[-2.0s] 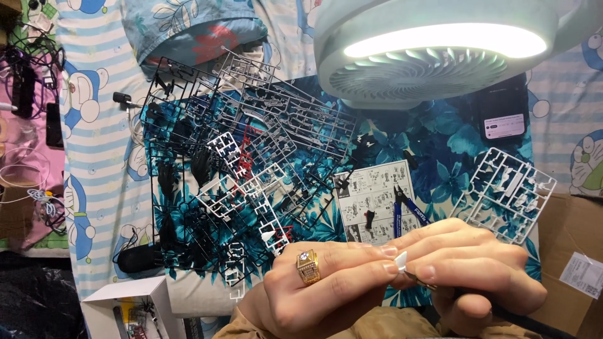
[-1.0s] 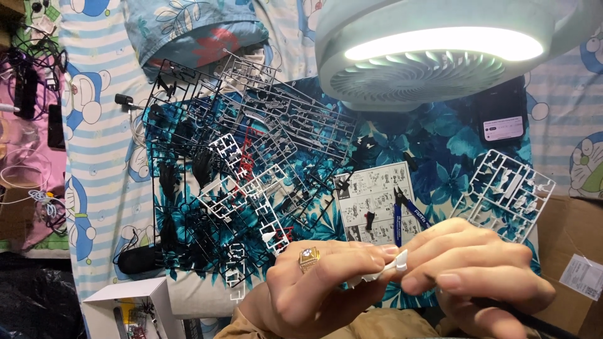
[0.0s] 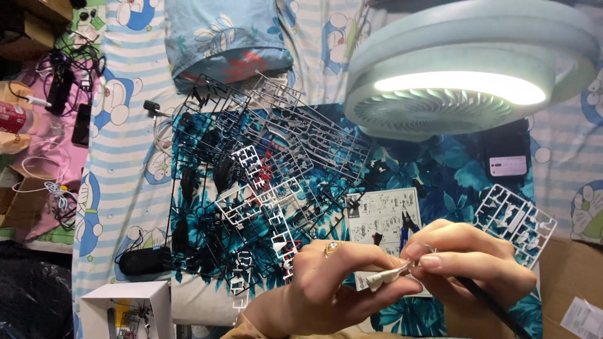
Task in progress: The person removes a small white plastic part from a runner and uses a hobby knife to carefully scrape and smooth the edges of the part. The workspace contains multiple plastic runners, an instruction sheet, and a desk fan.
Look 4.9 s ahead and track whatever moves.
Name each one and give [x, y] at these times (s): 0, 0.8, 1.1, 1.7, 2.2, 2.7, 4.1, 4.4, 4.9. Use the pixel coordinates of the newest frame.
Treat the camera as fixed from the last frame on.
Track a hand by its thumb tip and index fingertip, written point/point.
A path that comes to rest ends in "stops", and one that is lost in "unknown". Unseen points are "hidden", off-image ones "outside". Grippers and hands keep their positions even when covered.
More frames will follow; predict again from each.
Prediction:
small white plastic model part: [388, 277] [396, 257] [399, 267] [413, 268] [416, 268] [423, 269] [416, 259] stops
black-handled hobby knife: [481, 297] [476, 291] [507, 298] [526, 290] [534, 303] [502, 308] [498, 282] [488, 305] [477, 312]
left hand: [415, 292]/[391, 261] [397, 266]/[394, 245] [403, 271]/[409, 255] [412, 270]/[416, 254] [419, 282]/[406, 256] [422, 282]/[418, 259] [420, 274]/[411, 253] [416, 272]/[407, 248] [415, 271]/[406, 250]
right hand: [415, 275]/[426, 262] [426, 268]/[433, 258] [486, 275]/[474, 256] [502, 274]/[462, 261] [494, 288]/[468, 268] [463, 295]/[456, 277] [464, 272]/[447, 264] [449, 293]/[441, 271] [441, 296]/[439, 281]

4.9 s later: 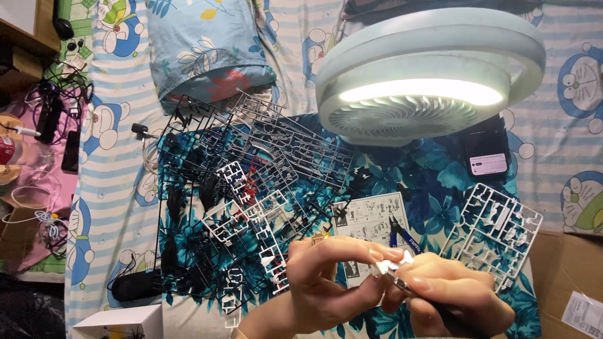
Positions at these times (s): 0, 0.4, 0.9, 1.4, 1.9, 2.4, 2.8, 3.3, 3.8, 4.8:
small white plastic model part: [392, 266] [393, 266] [390, 258] [391, 255] [394, 257] [397, 274] [394, 281] [394, 286] stops
black-handled hobby knife: [454, 315] [454, 315] [446, 309] [445, 308] [466, 312] [482, 303] [482, 293] [470, 305] [464, 307] [463, 307]
left hand: [388, 278]/[380, 257] [396, 288]/[380, 257] [387, 274]/[379, 250] [389, 275]/[380, 248] [385, 274]/[375, 250] [394, 285]/[382, 248] [396, 303]/[382, 260] [391, 294]/[389, 255] stops
right hand: [419, 302]/[417, 286] [420, 304]/[414, 284] [410, 292]/[409, 274] [406, 290]/[408, 271] [447, 304]/[443, 281] [466, 291]/[456, 271] [456, 288]/[437, 267] [436, 306]/[428, 277] [413, 295]/[420, 284] [413, 296]/[414, 285]

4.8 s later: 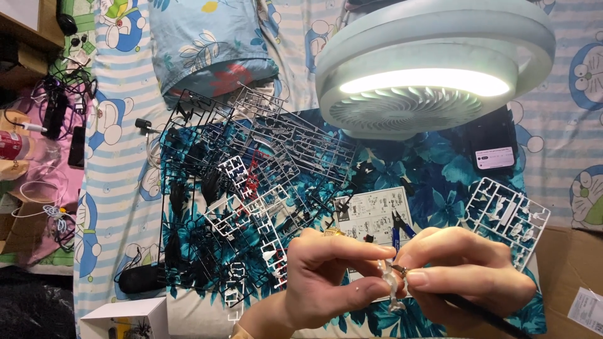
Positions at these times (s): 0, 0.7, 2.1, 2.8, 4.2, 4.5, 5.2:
small white plastic model part: [390, 282] [390, 280] [397, 257] [386, 256] [386, 257] [386, 256] [387, 251]
black-handled hobby knife: [462, 303] [464, 302] [466, 296] [461, 298] [457, 300] [455, 300] [450, 296]
left hand: [389, 289]/[389, 252] [384, 285]/[389, 250] [386, 267]/[386, 250] [384, 264]/[372, 250] [387, 269]/[374, 251] [387, 270]/[373, 252] [379, 266]/[372, 249]
right hand: [410, 292]/[412, 280] [406, 290]/[407, 277] [425, 276]/[412, 258] [431, 282]/[413, 260] [424, 290]/[413, 261] [421, 289]/[412, 264] [415, 283]/[408, 260]

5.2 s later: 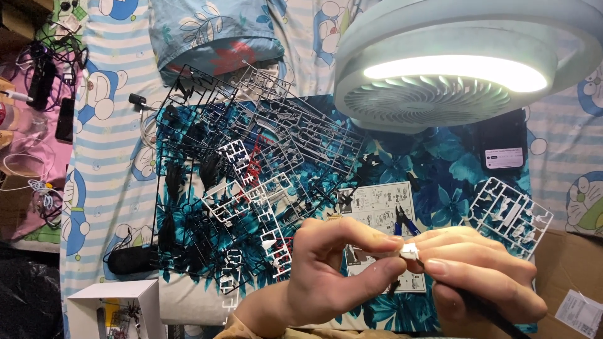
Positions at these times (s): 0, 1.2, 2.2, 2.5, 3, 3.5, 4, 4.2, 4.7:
small white plastic model part: [409, 251] [403, 243] [402, 241] [402, 240] [400, 243] stops
black-handled hobby knife: [476, 303] [468, 294] [466, 291] [466, 289] [463, 292] stops
left hand: [399, 267]/[392, 248] [390, 249]/[392, 239] stops
right hand: [437, 287]/[429, 262] [434, 276]/[428, 255] [428, 279]/[423, 251] [423, 274]/[415, 250] [429, 276]/[426, 257] [428, 281]/[421, 260] [421, 276]/[417, 254] stops

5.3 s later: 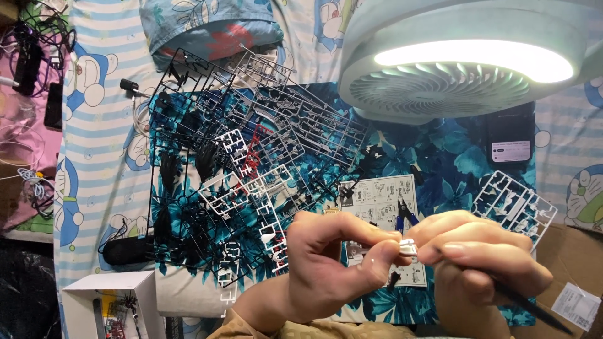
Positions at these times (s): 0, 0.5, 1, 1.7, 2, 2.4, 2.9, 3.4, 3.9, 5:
black-handled hobby knife: [501, 289] [474, 284] [470, 286] [471, 287] [482, 297] [481, 296] [473, 297] [473, 298] [473, 297] [480, 301]
left hand: [400, 252]/[394, 247] [414, 269]/[415, 239] [412, 265]/[408, 244] [416, 262]/[403, 240] [413, 262]/[406, 244] [412, 264]/[402, 243] [408, 257]/[400, 242] [408, 257]/[401, 244] [409, 261]/[399, 241] [411, 263]/[402, 242]
right hand: [480, 281]/[449, 250] [421, 250]/[433, 241] [423, 253]/[430, 242] [427, 252]/[425, 240] [443, 274]/[447, 253] [440, 282]/[435, 254] [432, 281]/[433, 253] [430, 277]/[432, 256] [426, 274]/[427, 254] [442, 282]/[432, 258]

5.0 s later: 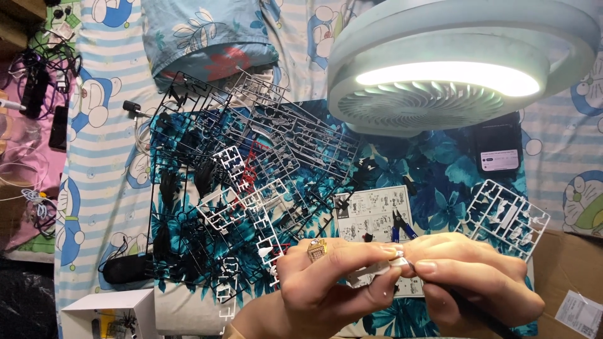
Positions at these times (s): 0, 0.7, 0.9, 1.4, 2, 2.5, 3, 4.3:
small white plastic model part: [387, 263] [387, 264] [387, 263] [389, 264] [388, 265] [389, 264] [389, 264] [400, 273]
black-handled hobby knife: [464, 305] [460, 308] [459, 307] [461, 309] [460, 309] [459, 309] [465, 308] [491, 307]
left hand: [397, 270]/[387, 250] [395, 275]/[386, 252] [394, 274]/[383, 251] [396, 277]/[389, 252] [397, 274]/[386, 254] [398, 277]/[387, 253] [397, 276]/[387, 253] [406, 278]/[399, 259]
right hand: [427, 288]/[418, 265] [420, 291]/[418, 267] [419, 291]/[415, 267] [425, 299]/[420, 269] [416, 290]/[418, 269] [417, 294]/[414, 269] [425, 292]/[415, 268] [440, 290]/[439, 270]

